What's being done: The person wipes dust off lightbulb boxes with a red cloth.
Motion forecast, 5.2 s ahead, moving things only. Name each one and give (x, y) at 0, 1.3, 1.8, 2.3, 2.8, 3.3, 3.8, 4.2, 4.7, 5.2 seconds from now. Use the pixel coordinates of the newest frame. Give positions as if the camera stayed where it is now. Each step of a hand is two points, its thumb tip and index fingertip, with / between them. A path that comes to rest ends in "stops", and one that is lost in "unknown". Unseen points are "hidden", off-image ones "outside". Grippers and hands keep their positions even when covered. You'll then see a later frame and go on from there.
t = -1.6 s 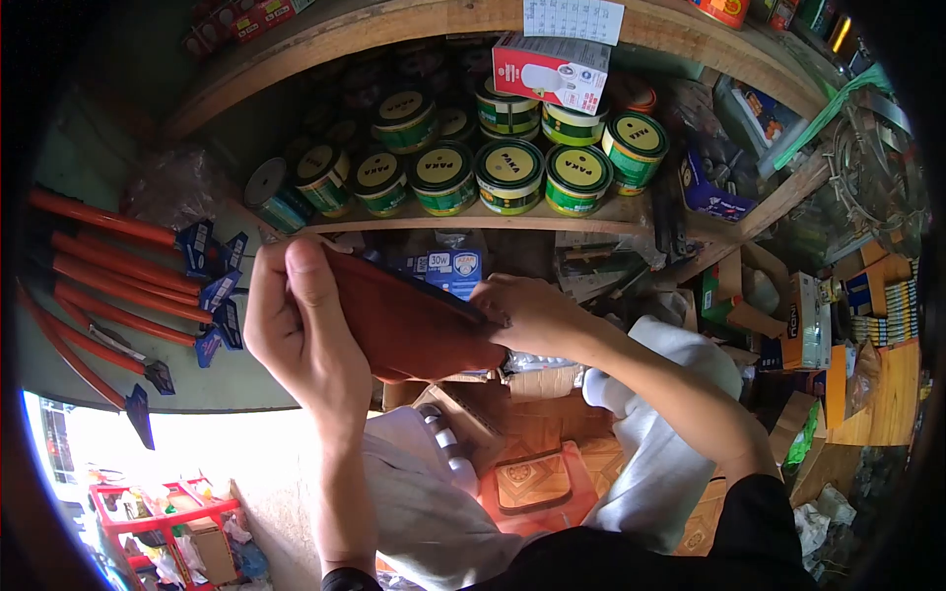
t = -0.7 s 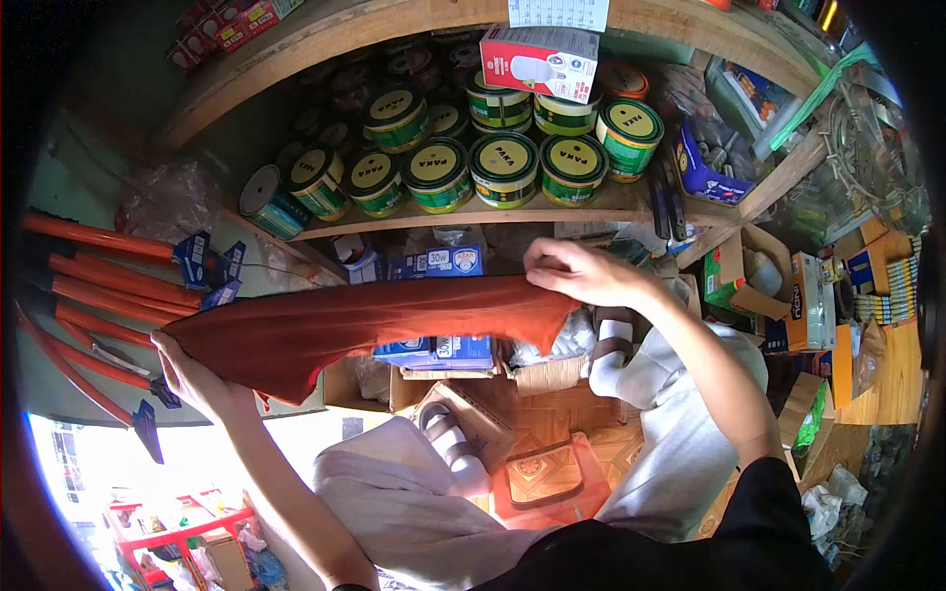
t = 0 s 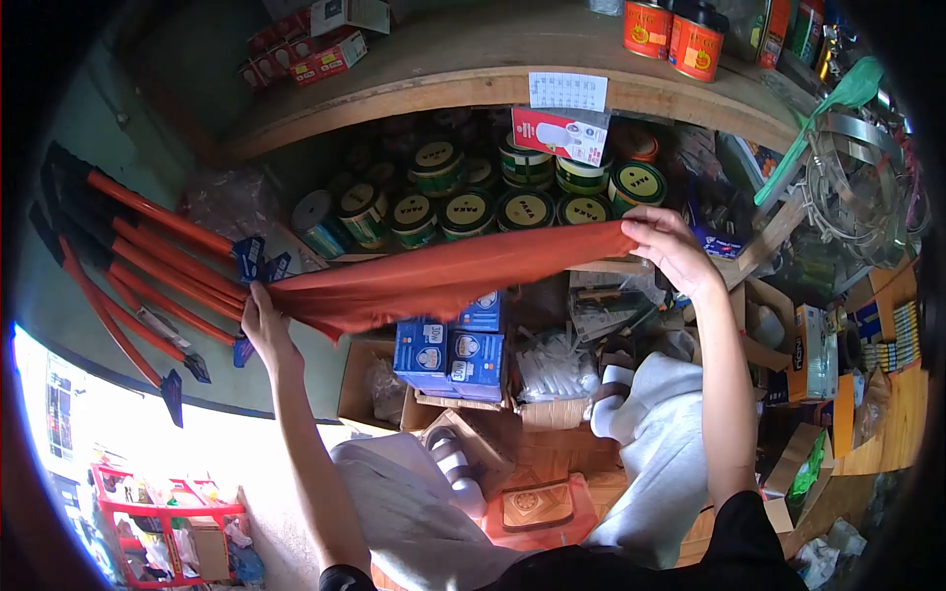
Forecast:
red cloth with dark edge: (443, 276) (489, 304) (481, 309) (463, 309) (417, 317) (420, 297) (431, 295) (442, 287) (455, 277) (461, 280)
left hand: (254, 282)/(271, 299) (453, 252)/(459, 253) (467, 255)/(468, 249) (436, 263)/(440, 253) (341, 260)/(349, 253) (327, 260)/(331, 256) (327, 258)/(334, 259) (339, 259)/(348, 258) (350, 250)/(357, 248) (342, 253)/(341, 242)
right hand: (628, 224)/(620, 223) (493, 240)/(498, 244) (479, 253)/(479, 251) (502, 286)/(488, 272) (506, 333)/(502, 323) (521, 291)/(511, 287) (521, 278)/(524, 267) (532, 263)/(540, 260) (549, 232)/(559, 222) (566, 211)/(563, 204)

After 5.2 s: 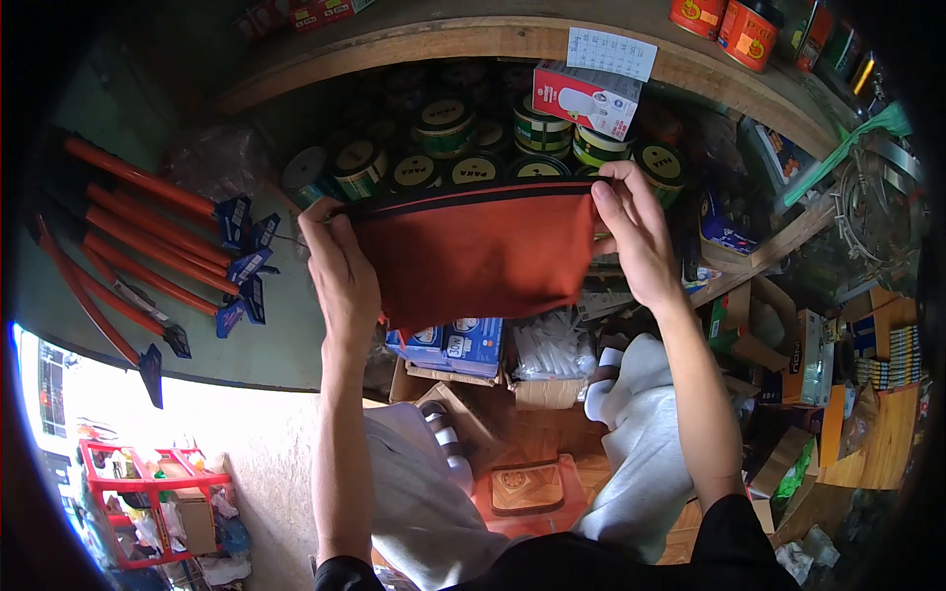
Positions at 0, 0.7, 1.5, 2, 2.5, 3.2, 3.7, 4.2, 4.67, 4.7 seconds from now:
red cloth with dark edge: (473, 254) (484, 266) (488, 288) (499, 278) (473, 237) (455, 245) (457, 249) (435, 244) (424, 244) (425, 244)
left hand: (335, 216)/(334, 203) (394, 223)/(390, 210) (429, 276)/(424, 255) (433, 289)/(428, 276) (389, 213)/(398, 207) (379, 217)/(388, 217) (388, 218)/(397, 215) (370, 216)/(379, 213) (347, 217)/(359, 214) (348, 217)/(359, 214)
right hand: (599, 186)/(593, 178) (558, 240)/(574, 188) (555, 285)/(545, 264) (564, 263)/(570, 256) (562, 246)/(555, 182) (544, 253)/(534, 224) (548, 235)/(553, 222) (540, 219)/(545, 223) (525, 225)/(532, 233) (524, 226)/(533, 235)

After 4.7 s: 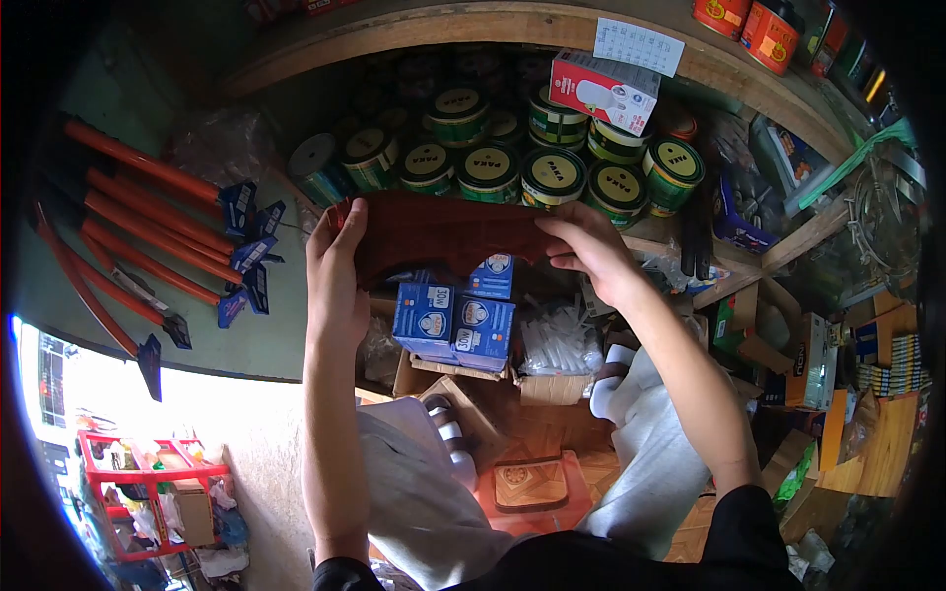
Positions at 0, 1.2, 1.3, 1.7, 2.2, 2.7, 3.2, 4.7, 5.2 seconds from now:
red cloth with dark edge: (440, 233) (450, 280) (452, 277) (448, 260) (478, 241) (493, 250) (496, 254) (499, 304) (492, 277)
left hand: (361, 203)/(372, 201) (383, 214)/(396, 211) (377, 214)/(391, 211) (353, 232)/(363, 231) (393, 227)/(401, 223) (447, 242)/(448, 231) (488, 243)/(490, 226) (489, 267)/(486, 240) (475, 222)/(480, 228)
right hand: (542, 218)/(550, 228) (527, 255)/(473, 278) (532, 253)/(469, 276) (535, 231)/(523, 237) (561, 194)/(561, 214) (537, 214)/(543, 220) (504, 236)/(519, 247) (491, 270)/(482, 264) (512, 227)/(495, 222)

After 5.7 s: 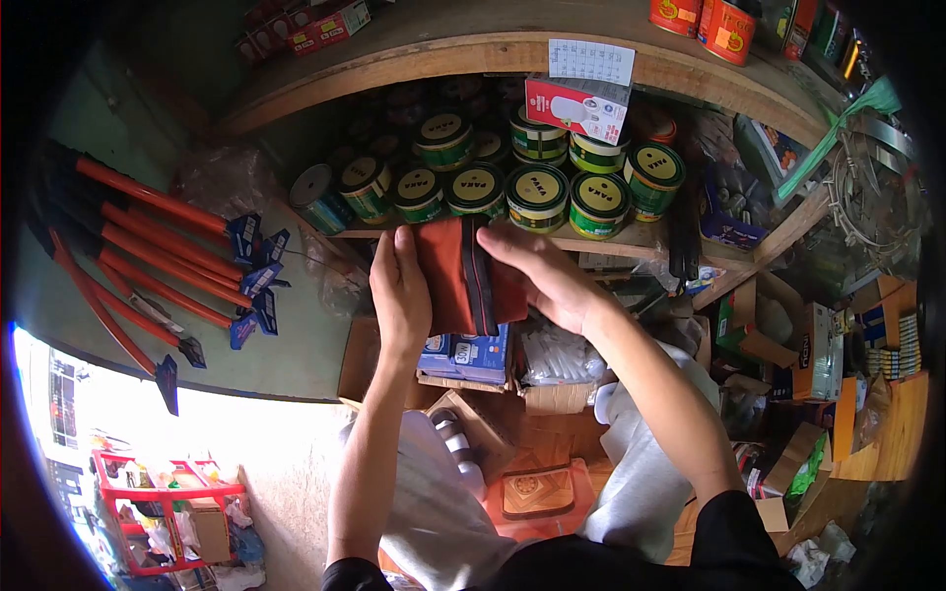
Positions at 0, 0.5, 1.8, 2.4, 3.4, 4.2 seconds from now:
red cloth with dark edge: (469, 276) (468, 278) (572, 243) (546, 249) (543, 254) (519, 269)
red and white lightbulb box: hidden hidden outside outside outside (482, 280)
left hand: (406, 229)/(423, 241) (422, 231)/(427, 239) (599, 276)/(568, 195) (350, 15)/(299, 11) outside (504, 257)/(461, 227)
right hand: (480, 236)/(466, 244) (476, 255)/(486, 249) (555, 208)/(490, 197) (565, 211)/(509, 207) (558, 217)/(514, 217) (529, 207)/(510, 201)

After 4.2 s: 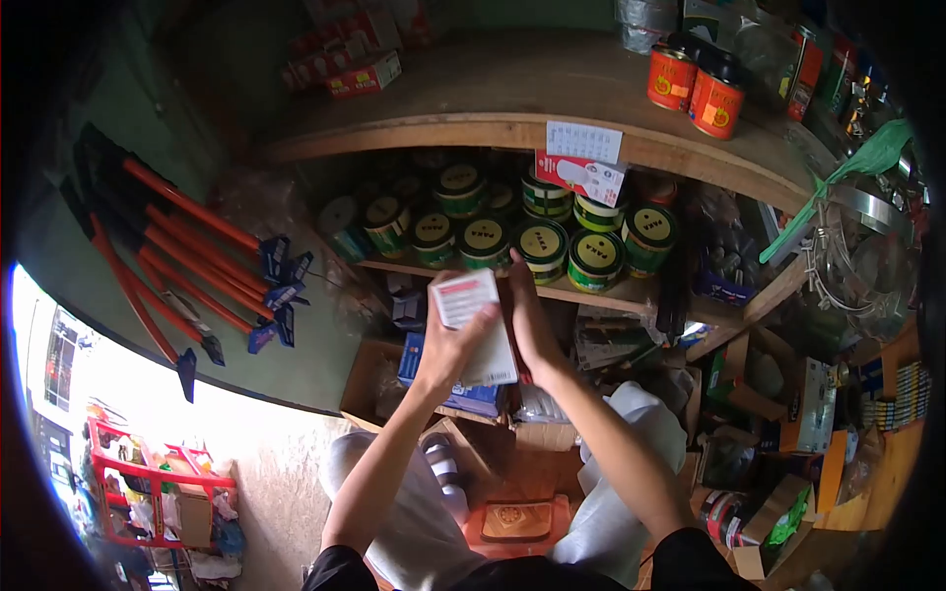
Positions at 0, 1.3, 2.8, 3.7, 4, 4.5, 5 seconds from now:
red cloth with dark edge: (510, 318) (486, 287) (497, 323) (477, 364) (515, 321) (509, 333) (508, 352)
red and white lightbulb box: (476, 325) (458, 338) (484, 366) (436, 328) (490, 369) (488, 365) (463, 344)
left hand: (494, 309)/(464, 278) (459, 304)/(461, 298) (487, 329)/(496, 327) (426, 305)/(411, 285) (501, 343)/(486, 315) (496, 334)/(502, 331) (453, 324)/(439, 294)
right hand: (522, 267)/(510, 256) (475, 294)/(491, 260) (492, 286)/(498, 304) (477, 317)/(479, 335) (525, 277)/(519, 298) (505, 284)/(503, 306) (509, 285)/(504, 309)

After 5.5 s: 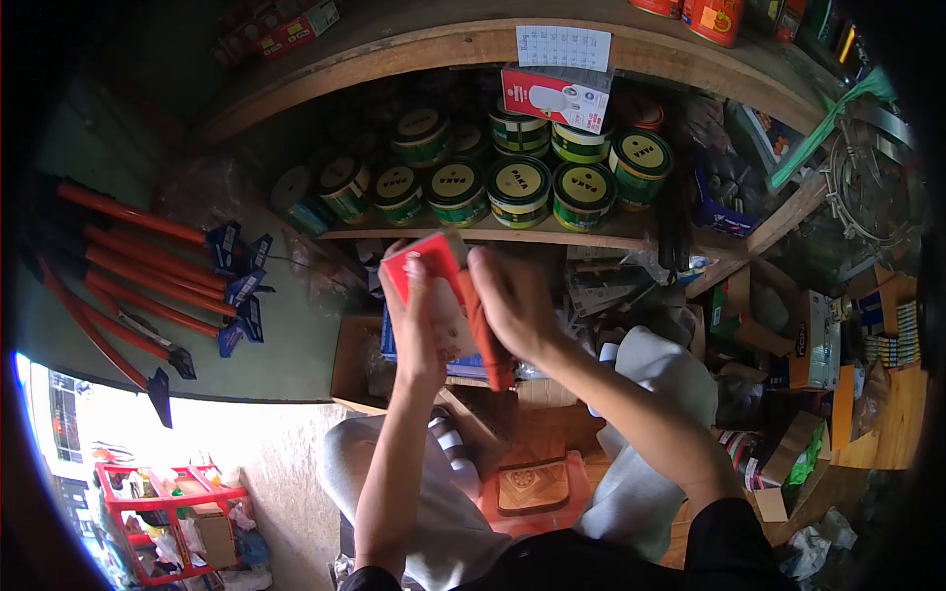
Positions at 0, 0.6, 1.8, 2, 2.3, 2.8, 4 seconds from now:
red cloth with dark edge: (485, 332) (476, 350) (488, 332) (470, 350) (508, 288) (525, 316) (521, 280)
red and white lightbulb box: (438, 298) (419, 288) (461, 324) (412, 302) (472, 326) (442, 289) (489, 336)
left hand: (410, 262)/(408, 244) (390, 262)/(392, 244) (429, 278)/(466, 270) (368, 274)/(411, 256) (445, 287)/(449, 268) (369, 263)/(413, 242) (478, 294)/(456, 258)
right hand: (475, 255)/(479, 285) (474, 262)/(473, 290) (466, 268)/(474, 286) (451, 301)/(465, 313) (501, 217)/(504, 247) (500, 226)/(495, 276) (527, 198)/(516, 239)

